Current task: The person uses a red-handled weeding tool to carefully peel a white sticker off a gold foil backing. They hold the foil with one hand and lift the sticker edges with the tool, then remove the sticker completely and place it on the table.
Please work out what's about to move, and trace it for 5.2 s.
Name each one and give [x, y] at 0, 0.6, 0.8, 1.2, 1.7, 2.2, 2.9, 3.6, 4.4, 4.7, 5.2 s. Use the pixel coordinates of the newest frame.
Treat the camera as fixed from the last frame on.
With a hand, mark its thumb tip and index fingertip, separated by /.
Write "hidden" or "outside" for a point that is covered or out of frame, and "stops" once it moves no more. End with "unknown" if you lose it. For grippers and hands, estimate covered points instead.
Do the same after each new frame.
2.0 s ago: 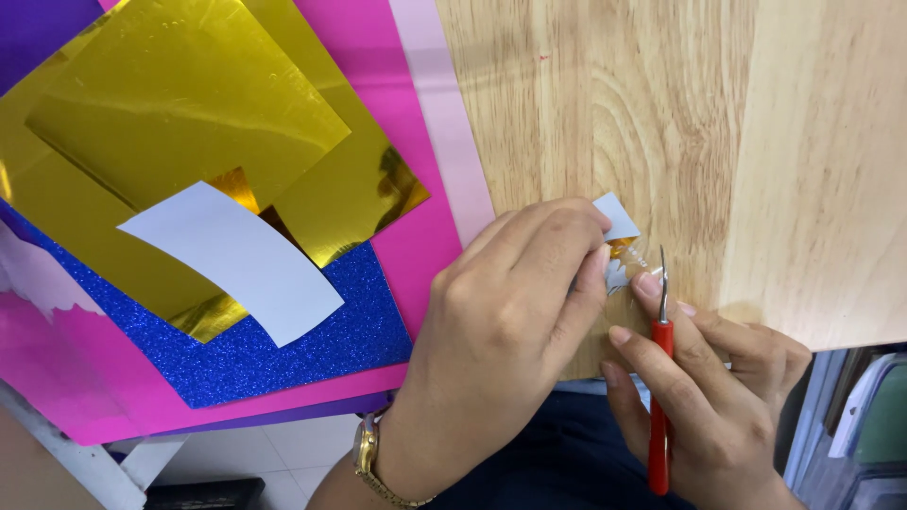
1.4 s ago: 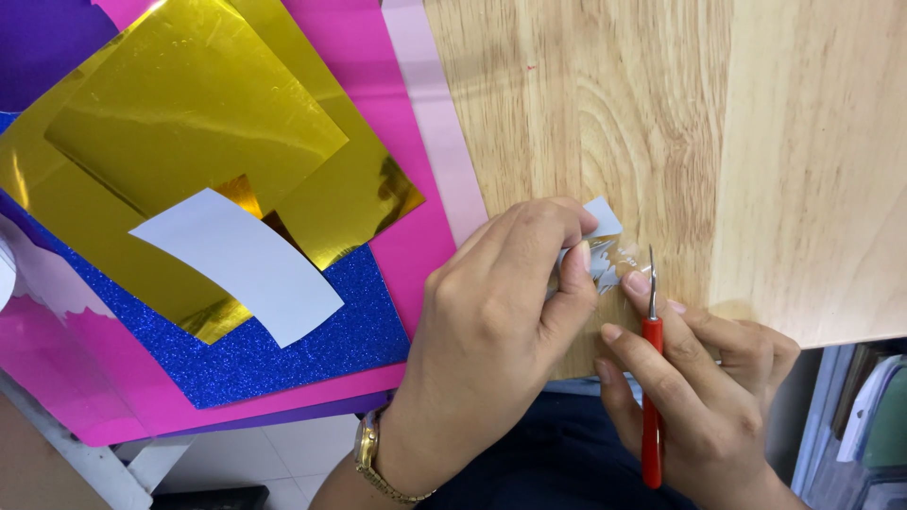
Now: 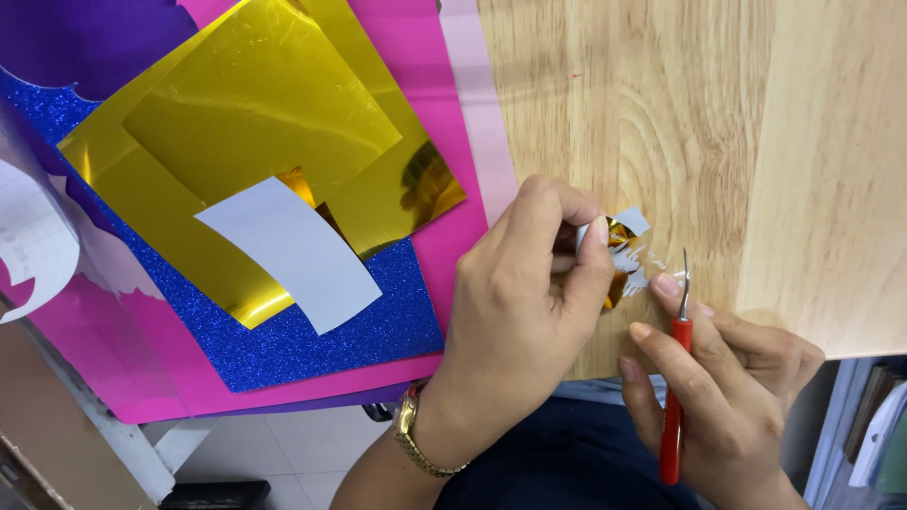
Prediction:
red-handled weeding tool: [677, 368] [676, 367] [677, 369] [677, 369] [676, 367] [678, 366] [679, 367] [678, 365] [685, 437] [731, 400] [697, 364]
small gold foil piece with white back: [609, 252] [611, 252] [608, 259] [588, 255] [611, 259] [601, 270] [615, 290] [618, 290] [618, 324] hidden hidden
white leaf-and-script sticker on clear film: [652, 265] [652, 265] [652, 265] [652, 265] [652, 265] [652, 265] [652, 265] [652, 265] [652, 316] [667, 366] [659, 338]
left hand: [597, 229]/[589, 235] [581, 224]/[579, 192] [579, 234]/[615, 227] [615, 228]/[606, 213] [586, 235]/[618, 196] [580, 237]/[588, 228] [583, 265]/[599, 246] [591, 287]/[597, 238] [601, 297]/[614, 261] [648, 312]/[648, 308] [634, 305]/[640, 293]
right hand: [637, 345]/[639, 334] [637, 343]/[641, 333] [638, 342]/[641, 333] [634, 345]/[641, 334] [636, 341]/[639, 330] [638, 339]/[642, 332] [639, 337]/[640, 330] [641, 335]/[642, 328] [635, 411]/[648, 400] [688, 379]/[683, 366] [659, 331]/[660, 335]

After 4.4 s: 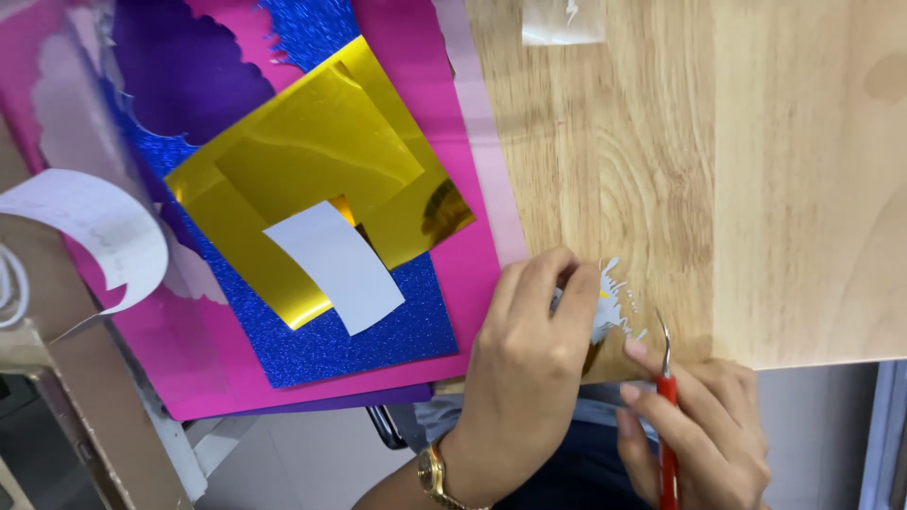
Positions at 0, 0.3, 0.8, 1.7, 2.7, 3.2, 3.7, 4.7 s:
red-handled weeding tool: [666, 422] [699, 383] [675, 358] stops
small gold foil piece with white back: [599, 317] hidden hidden [614, 304] [604, 319] [600, 331] [592, 340] [588, 345]
white leaf-and-script sticker on clear film: [622, 305] [630, 340] [620, 324] stops
left hand: [585, 295]/[595, 264] [620, 302]/[620, 300] [610, 298]/[616, 290] [612, 315]/[607, 312] [599, 333]/[596, 332] [590, 342]/[586, 344] [583, 352]/[576, 354] [575, 359]/[574, 356]
right hand: [623, 401]/[633, 390] [661, 365]/[658, 355] [643, 331]/[642, 333] [638, 329]/[641, 336] [640, 326]/[643, 332] [637, 329]/[640, 333] [637, 326]/[638, 332] [637, 326]/[642, 338]

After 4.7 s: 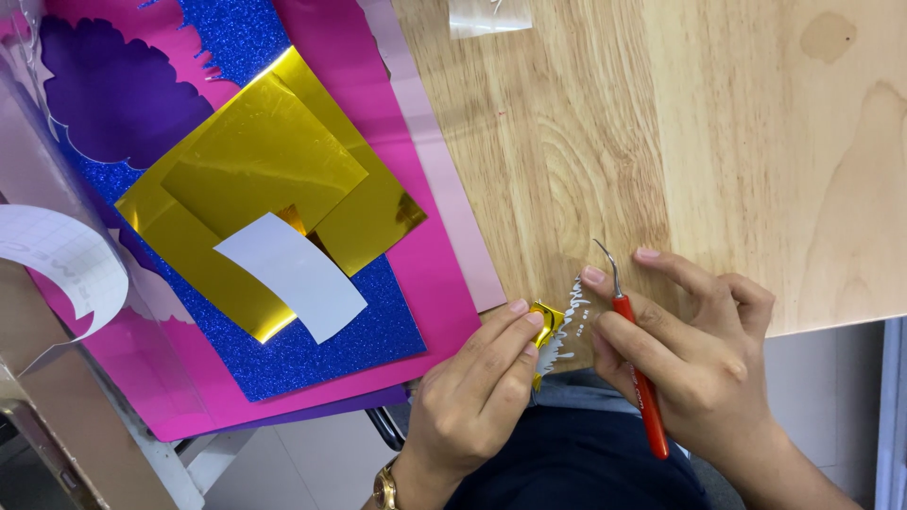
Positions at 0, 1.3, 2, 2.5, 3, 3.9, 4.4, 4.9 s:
small gold foil piece with white back: [544, 337] [538, 344] [538, 349] [536, 349] [534, 354] [527, 364] [523, 371] [524, 380]
left hand: [531, 352]/[531, 349] [518, 346]/[522, 340] [521, 365]/[522, 356] [519, 369]/[519, 363] [508, 369]/[510, 363] [499, 384]/[502, 382] [496, 400]/[500, 396] [499, 428]/[499, 425]

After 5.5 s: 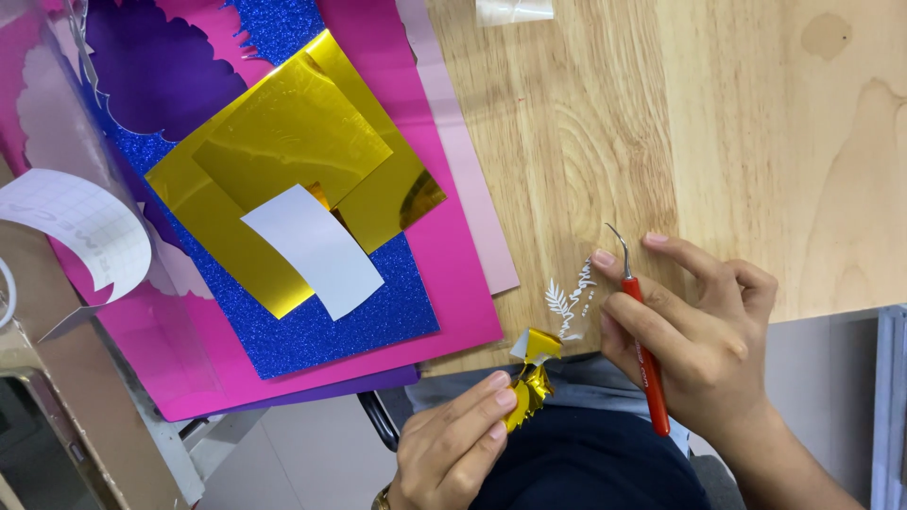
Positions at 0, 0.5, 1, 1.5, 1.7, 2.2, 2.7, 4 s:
small gold foil piece with white back: [530, 377] [526, 377] [521, 382] [515, 391] [511, 395] [507, 406] [474, 436] outside
left hand: [505, 422]/[502, 427] [503, 429]/[493, 425] [499, 430]/[484, 431] [502, 434]/[478, 447] [496, 443]/[469, 468] [492, 453]/[467, 476] [462, 456]/[431, 482] outside

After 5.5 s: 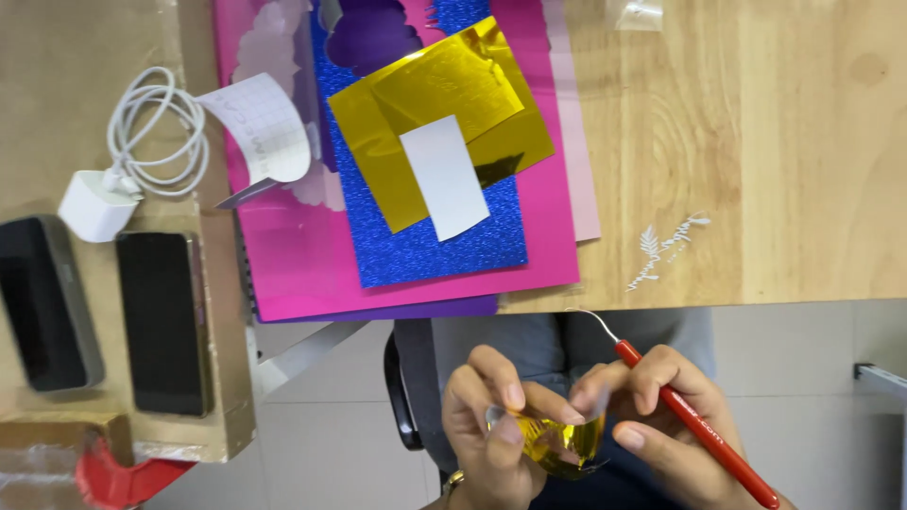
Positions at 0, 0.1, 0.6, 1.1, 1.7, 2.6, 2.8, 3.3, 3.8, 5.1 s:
red-handled weeding tool: [666, 394] [698, 387] outside outside outside outside outside outside outside outside
small gold foil piece with white back: [553, 439] [583, 433] [900, 409] outside [888, 357] outside [889, 316] [897, 307] [897, 308] [821, 325]
white leaf-and-script sticker on clear film: [639, 7] [639, 7] [639, 7] [639, 7] [639, 7] [765, 70] [769, 77] [772, 91] [785, 83] [785, 83]
left hand: [509, 415]/[498, 425] [542, 419]/[517, 428] [667, 285]/[689, 256] [647, 266]/[694, 197] [715, 216]/[746, 193] [676, 221]/[706, 141] [666, 222]/[702, 151] [662, 220]/[694, 160] [676, 192]/[706, 155] [861, 299]/[866, 215]
right hand: [621, 430]/[649, 413] [642, 417]/[680, 406] outside outside outside outside outside outside outside/[891, 324] [881, 361]/[904, 354]

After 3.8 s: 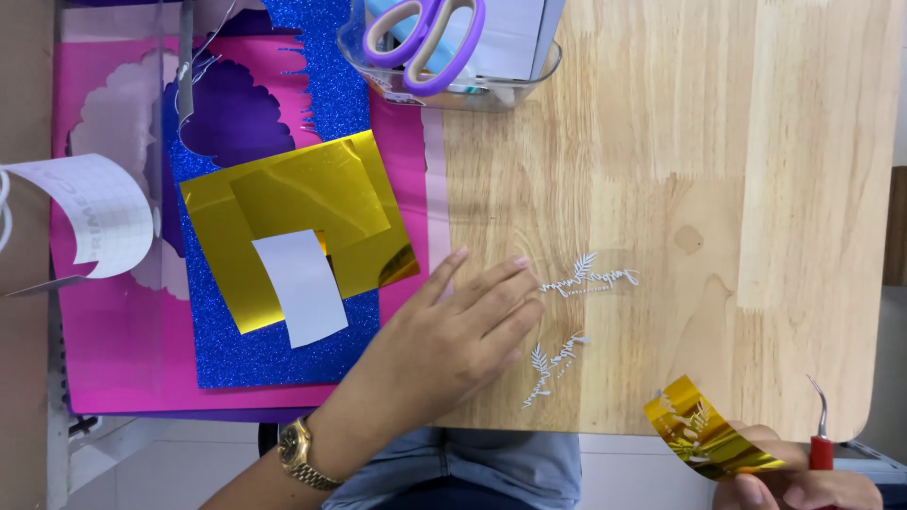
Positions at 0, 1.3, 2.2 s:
red-handled weeding tool: [822, 468] outside outside
small gold foil piece with white back: [704, 435] [609, 492] [582, 478]
left hand: [512, 338]/[539, 309] [619, 502]/[636, 414] [605, 488]/[597, 441]
right hand: [785, 485]/[700, 448] outside [657, 505]/[658, 495]

